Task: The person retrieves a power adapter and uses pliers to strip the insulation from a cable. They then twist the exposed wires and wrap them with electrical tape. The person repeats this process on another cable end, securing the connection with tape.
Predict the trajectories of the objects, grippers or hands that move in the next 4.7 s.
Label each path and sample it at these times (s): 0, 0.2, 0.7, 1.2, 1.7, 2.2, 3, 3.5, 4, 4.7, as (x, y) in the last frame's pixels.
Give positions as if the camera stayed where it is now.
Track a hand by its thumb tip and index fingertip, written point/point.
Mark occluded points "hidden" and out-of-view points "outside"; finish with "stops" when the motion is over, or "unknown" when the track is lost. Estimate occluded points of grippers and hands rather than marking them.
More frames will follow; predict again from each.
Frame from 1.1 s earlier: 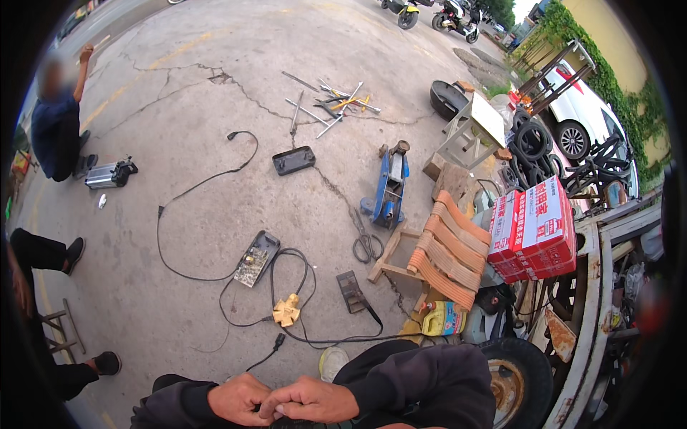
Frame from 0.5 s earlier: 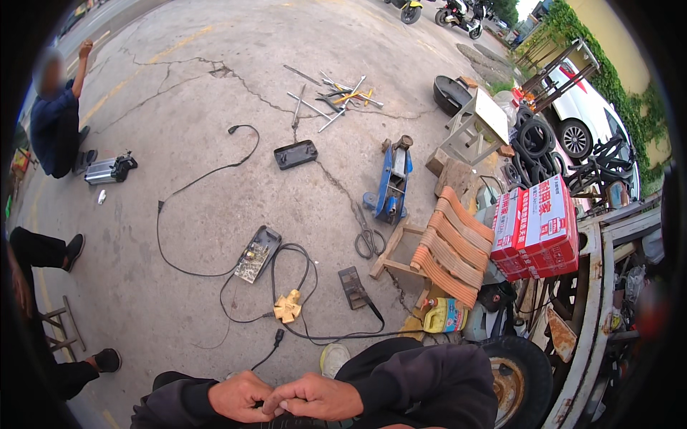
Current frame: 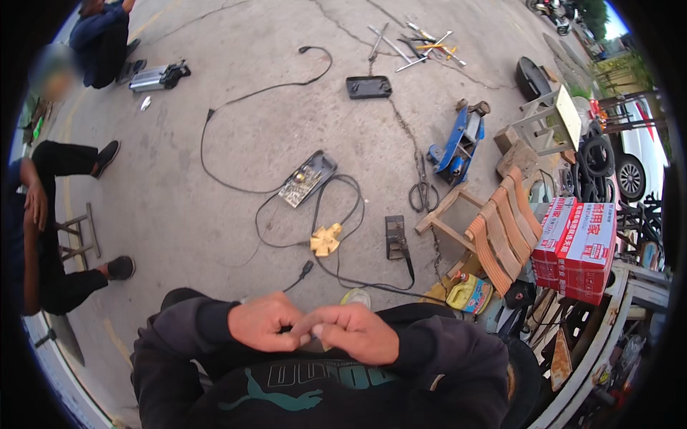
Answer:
black power cable with blue inner wire: (292, 285) (311, 303) (303, 308) (303, 302) (305, 318) (306, 318) (314, 311) (316, 320) (313, 299) (313, 328)
left hand: (302, 341)/(298, 341) (303, 309)/(306, 317) (287, 320)/(306, 310) (297, 307)/(316, 300) (298, 318)/(318, 314) (299, 318)/(321, 314) (308, 321)/(306, 315) (294, 328)/(304, 314) (303, 311)/(300, 305) (294, 334)/(302, 322)
right hand: (315, 331)/(295, 334) (328, 281)/(304, 278) (317, 302)/(314, 277) (326, 330)/(309, 314) (310, 349)/(297, 335) (311, 351)/(298, 336) (331, 313)/(321, 298) (318, 326)/(322, 314) (311, 310)/(318, 293) (318, 329)/(317, 317)

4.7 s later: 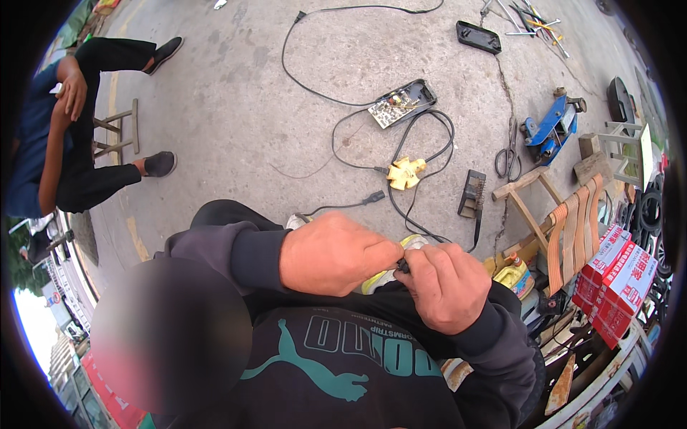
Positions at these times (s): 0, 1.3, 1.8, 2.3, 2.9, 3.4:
black power cable with blue inner wire: (403, 265) (398, 255) (396, 257) (387, 234) (387, 232) (341, 192)
left hand: (375, 266)/(393, 253) (383, 265)/(386, 250) (379, 259)/(390, 243) (370, 241)/(373, 224) (375, 234)/(369, 224) (385, 290)/(384, 265)
right hand: (406, 267)/(413, 252) (403, 269)/(417, 254) (403, 274)/(412, 256) (411, 248)/(418, 232) (432, 242)/(446, 236) (391, 289)/(414, 285)

